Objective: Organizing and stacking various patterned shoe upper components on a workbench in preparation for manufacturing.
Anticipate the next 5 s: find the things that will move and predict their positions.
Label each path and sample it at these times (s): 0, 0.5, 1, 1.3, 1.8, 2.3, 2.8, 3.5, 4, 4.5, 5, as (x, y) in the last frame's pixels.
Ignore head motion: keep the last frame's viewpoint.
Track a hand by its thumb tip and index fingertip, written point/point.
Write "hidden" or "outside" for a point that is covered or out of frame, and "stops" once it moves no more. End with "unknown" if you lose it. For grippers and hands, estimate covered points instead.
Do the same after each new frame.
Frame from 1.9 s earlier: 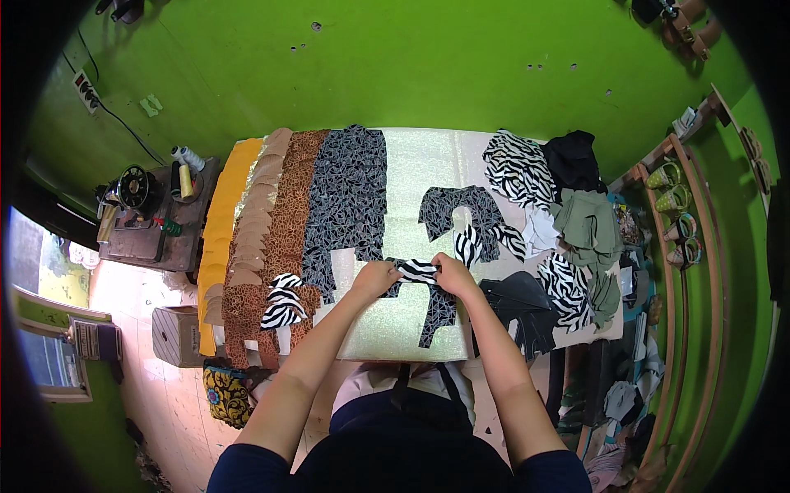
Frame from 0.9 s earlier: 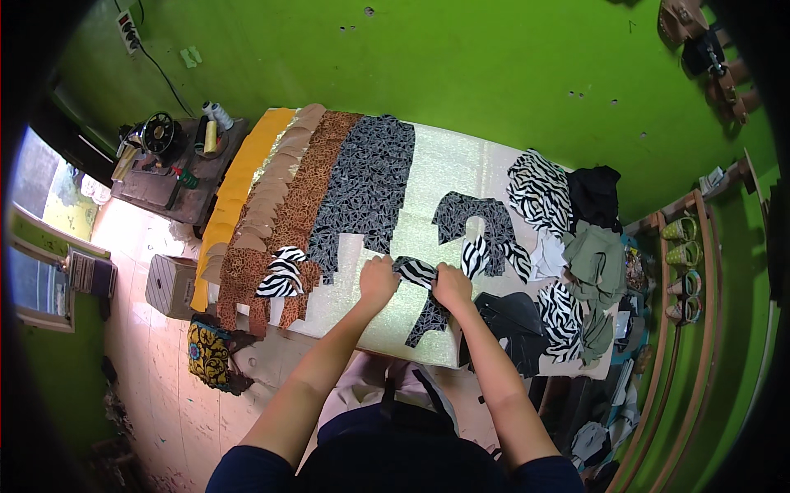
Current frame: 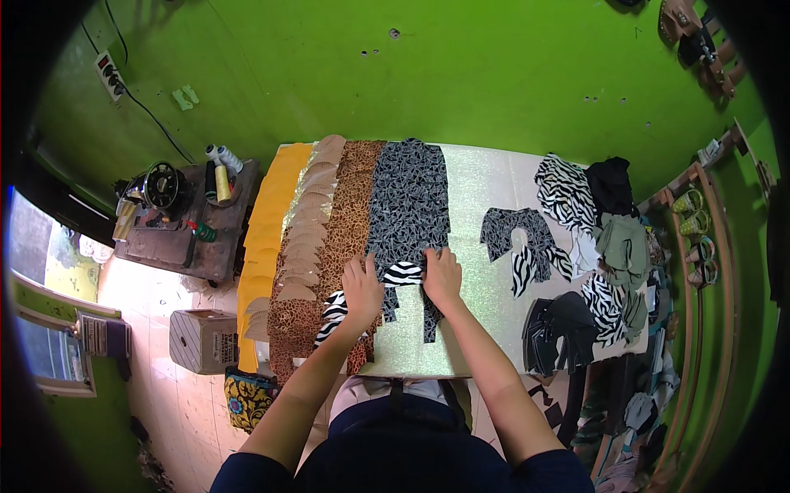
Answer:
zebra-print fabric piece: (522, 269) (522, 269) (522, 269) (522, 269) (522, 269) (522, 269) (519, 269) (515, 269) (504, 273) (468, 292) (470, 292)
gray patterned U-shaped shoe upper: (517, 218) (517, 218) (511, 218) (515, 218) (538, 220) (533, 220) (499, 277) (503, 293) (522, 299) stops
left hand: (379, 283)/(371, 262) (471, 259)/(469, 244) (485, 241)/(474, 225) (493, 237)/(489, 232) (480, 237)/(479, 235) (496, 223)/(497, 228) (456, 279)/(452, 271) (466, 283)/(465, 270) (496, 273)/(493, 264) (450, 299)/(442, 299) (457, 311)/(458, 302)
right hand: (425, 272)/(428, 255) (501, 241)/(502, 224) (518, 234)/(519, 214) (513, 231)/(514, 218) (540, 212)/(539, 211) (509, 242)/(509, 232) (495, 274)/(490, 263) (509, 273)/(524, 258) (503, 277)/(502, 265) (476, 298)/(481, 288) (473, 309)/(466, 290)

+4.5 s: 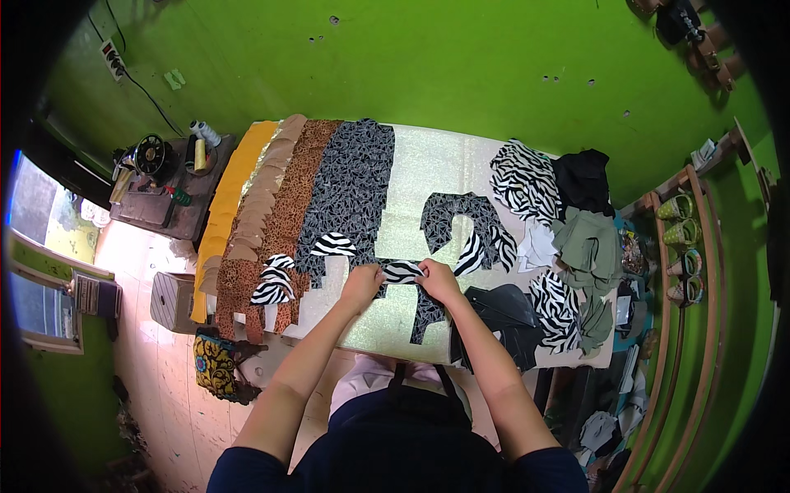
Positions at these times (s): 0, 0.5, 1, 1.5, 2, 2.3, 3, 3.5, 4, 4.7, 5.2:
zebra-print fabric piece: (401, 271) (400, 271) (404, 274) (405, 279) (332, 252) (329, 253) stops
gray patterned U-shaped shoe upper: (421, 291) (421, 291) (421, 291) (414, 289) (344, 267) (344, 265) (356, 271) stops
gray patterned U-shaped shoe upper: (460, 205) (460, 205) (460, 205) (460, 205) (460, 205) (460, 205) (450, 205) (455, 201) (444, 175) (416, 256) (426, 267)
left hand: (385, 276)/(377, 276) (388, 289)/(391, 280) (390, 278)/(393, 259) (387, 279)/(393, 270) (324, 260)/(318, 233) (318, 259)/(319, 237) (431, 233)/(428, 214) (440, 217)/(437, 208) (410, 186)/(411, 176) (389, 251)/(391, 240) (425, 266)/(427, 255)
right hand: (413, 280)/(420, 270) (406, 290)/(401, 269) (418, 287)/(420, 265) (428, 282)/(426, 273) (360, 264)/(366, 242) (359, 264)/(369, 238) (469, 220)/(466, 201) (473, 207)/(467, 198) (467, 184)/(463, 173) (449, 256)/(460, 244) (465, 252)/(478, 243)

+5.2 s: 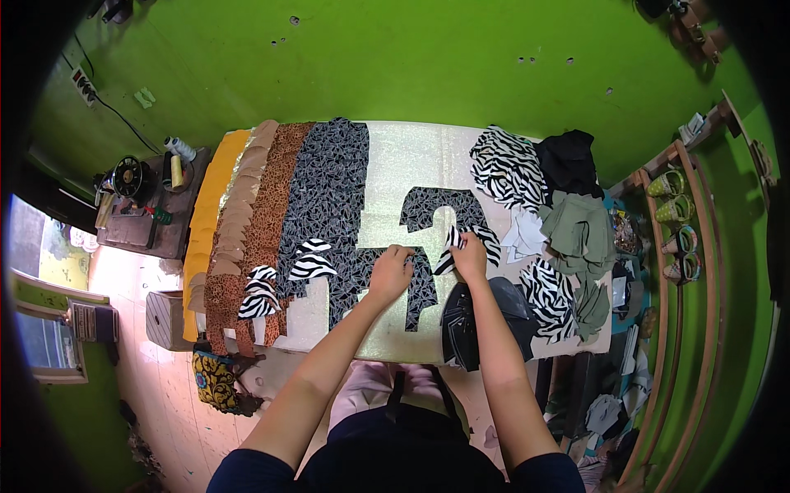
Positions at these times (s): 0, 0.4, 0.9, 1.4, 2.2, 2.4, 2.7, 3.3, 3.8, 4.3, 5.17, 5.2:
zebra-print fabric piece: (451, 250) (416, 252) (383, 257) (387, 261) (389, 248) (363, 242) (311, 273) (308, 279) stops
gray patterned U-shaped shoe upper: (411, 259) (411, 259) (411, 259) (411, 259) (407, 265) (390, 253) (339, 286) stops
gray patterned U-shaped shoe upper: (441, 197) (441, 197) (441, 197) (441, 197) (441, 197) (441, 197) (441, 197) (441, 197) (441, 197) (437, 194) (446, 177) (444, 179)
left hand: (408, 265)/(410, 254) (408, 251)/(404, 245) (362, 264)/(361, 262) (368, 271)/(366, 268) (376, 258)/(373, 245) (355, 246)/(353, 230) (308, 271)/(302, 252) (313, 285)/(314, 265) (318, 287)/(318, 265) (413, 222)/(397, 206) (406, 204)/(400, 201) (402, 205)/(396, 202)
right hand: (449, 246)/(461, 236) (425, 247)/(416, 236) (402, 264)/(409, 253) (404, 269)/(418, 245) (404, 253)/(416, 235) (390, 246)/(407, 223) (341, 279)/(357, 258) (336, 288)/(338, 265) (338, 288)/(342, 267) (453, 219)/(467, 200) (468, 192)/(470, 184) (466, 191)/(468, 182)

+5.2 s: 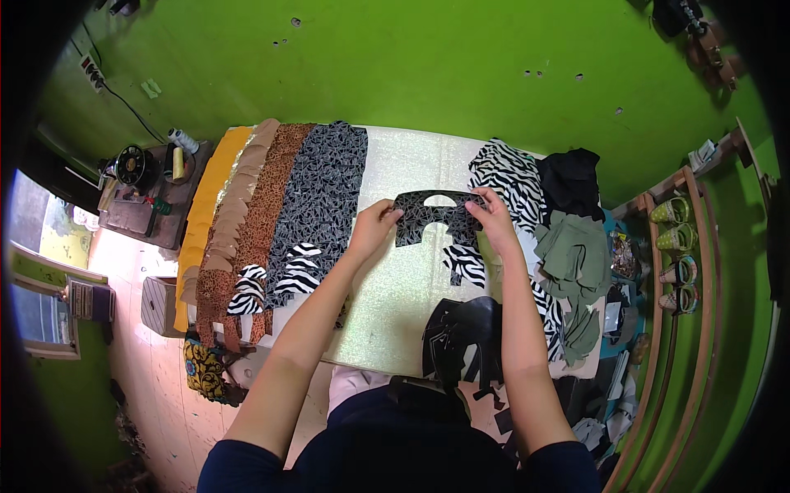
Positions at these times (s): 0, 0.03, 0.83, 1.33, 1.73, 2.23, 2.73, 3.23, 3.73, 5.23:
zebra-print fabric piece: (465, 263) (465, 263) (465, 263) (461, 261) (399, 254) (386, 255) (388, 255) (309, 279) (298, 291) (296, 294)
gray patterned U-shaped shoe upper: (438, 195) (435, 197) (374, 258) (380, 264) (380, 264) (380, 264) (383, 271) (283, 310) (283, 313) (325, 298)
left hand: (401, 214)/(396, 210) (396, 215)/(392, 211) (375, 263)/(370, 248) (430, 274)/(430, 258) (386, 257)/(382, 250) (373, 263)/(366, 252) (369, 258)/(365, 242) (303, 280)/(296, 263) (292, 292)/(288, 272) (417, 238)/(417, 217)
right hand: (465, 207)/(467, 199) (463, 206)/(466, 197) (449, 258)/(452, 240) (455, 273)/(455, 264) (414, 265)/(423, 260) (399, 270)/(420, 253) (400, 267)/(414, 257) (344, 279)/(356, 269) (332, 295)/(341, 279) (452, 232)/(463, 214)

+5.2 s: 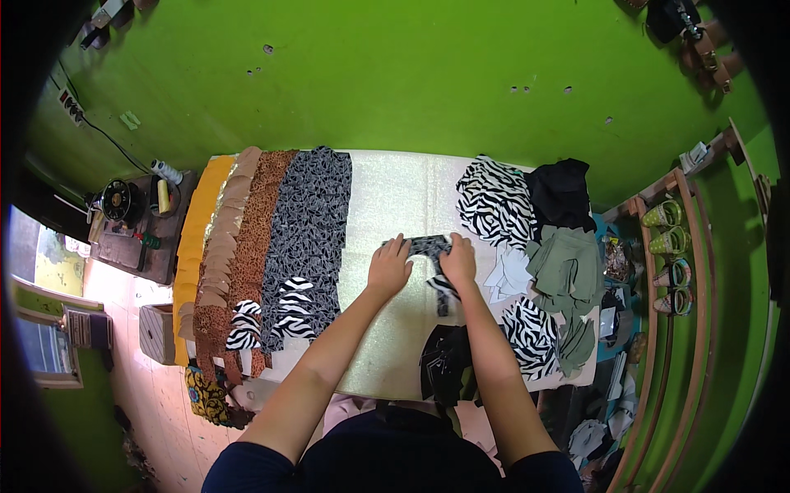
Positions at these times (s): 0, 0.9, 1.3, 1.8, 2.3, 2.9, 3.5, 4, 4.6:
zebra-print fabric piece: (442, 286) (432, 303) (429, 303) (402, 257) (400, 259) (401, 254) (298, 314) (298, 333) (295, 336)
gray patterned U-shaped shoe upper: (427, 245) (411, 272) (411, 272) (411, 272) (419, 261) (414, 269) (298, 343) (306, 349) (322, 346)
left hand: (408, 263)/(407, 242) (422, 307)/(426, 290) (420, 306)/(420, 294) (384, 269)/(381, 259) (383, 276)/(372, 259) (380, 271)/(371, 263) (285, 315)/(270, 297) (286, 335)/(272, 312) (303, 349)/(296, 325)
right hand: (443, 254)/(453, 235) (438, 311)/(448, 295) (435, 306)/(439, 292) (419, 260)/(424, 261) (423, 256)/(434, 245) (422, 255)/(431, 246) (332, 315)/(343, 300) (326, 335)/(337, 317) (313, 345)/(320, 327)

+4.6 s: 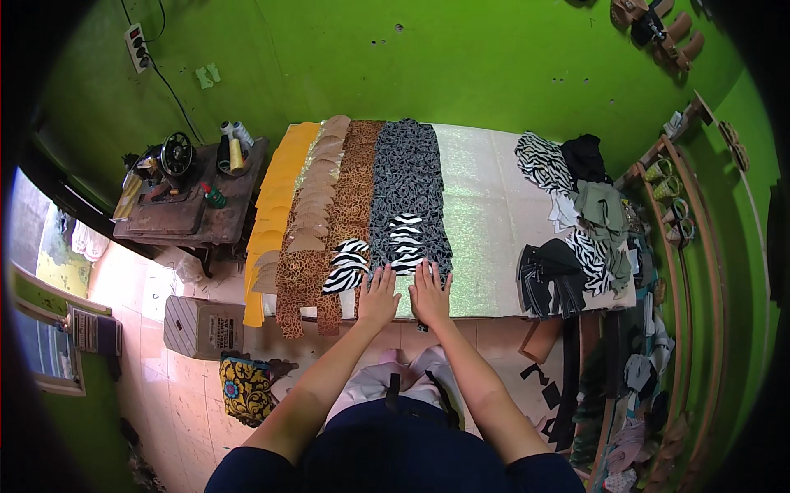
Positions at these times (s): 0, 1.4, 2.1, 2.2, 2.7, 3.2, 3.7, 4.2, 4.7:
stack of black toe pieces: (558, 256) (559, 251) (555, 247) (552, 241) (537, 215) (543, 215) stops
black leather shoe upper: (553, 279) (553, 279) (553, 279) (553, 279) (553, 279) (553, 279) (553, 279) (553, 258) (538, 240)
left hand: (399, 293)/(391, 270) (534, 287)/(532, 245) (541, 265)/(528, 228) (540, 261)/(523, 225) (521, 260)/(511, 242) (526, 261)/(522, 250) (532, 281)/(516, 247) (534, 273)/(529, 249) (510, 242)/(504, 224)
right hand: (412, 285)/(419, 266) (544, 290)/(541, 248) (550, 261)/(538, 243) (551, 251)/(538, 234) (524, 230)/(520, 211) (537, 282)/(532, 256) (530, 232)/(538, 204) (546, 272)/(545, 250) (537, 248)/(532, 231)

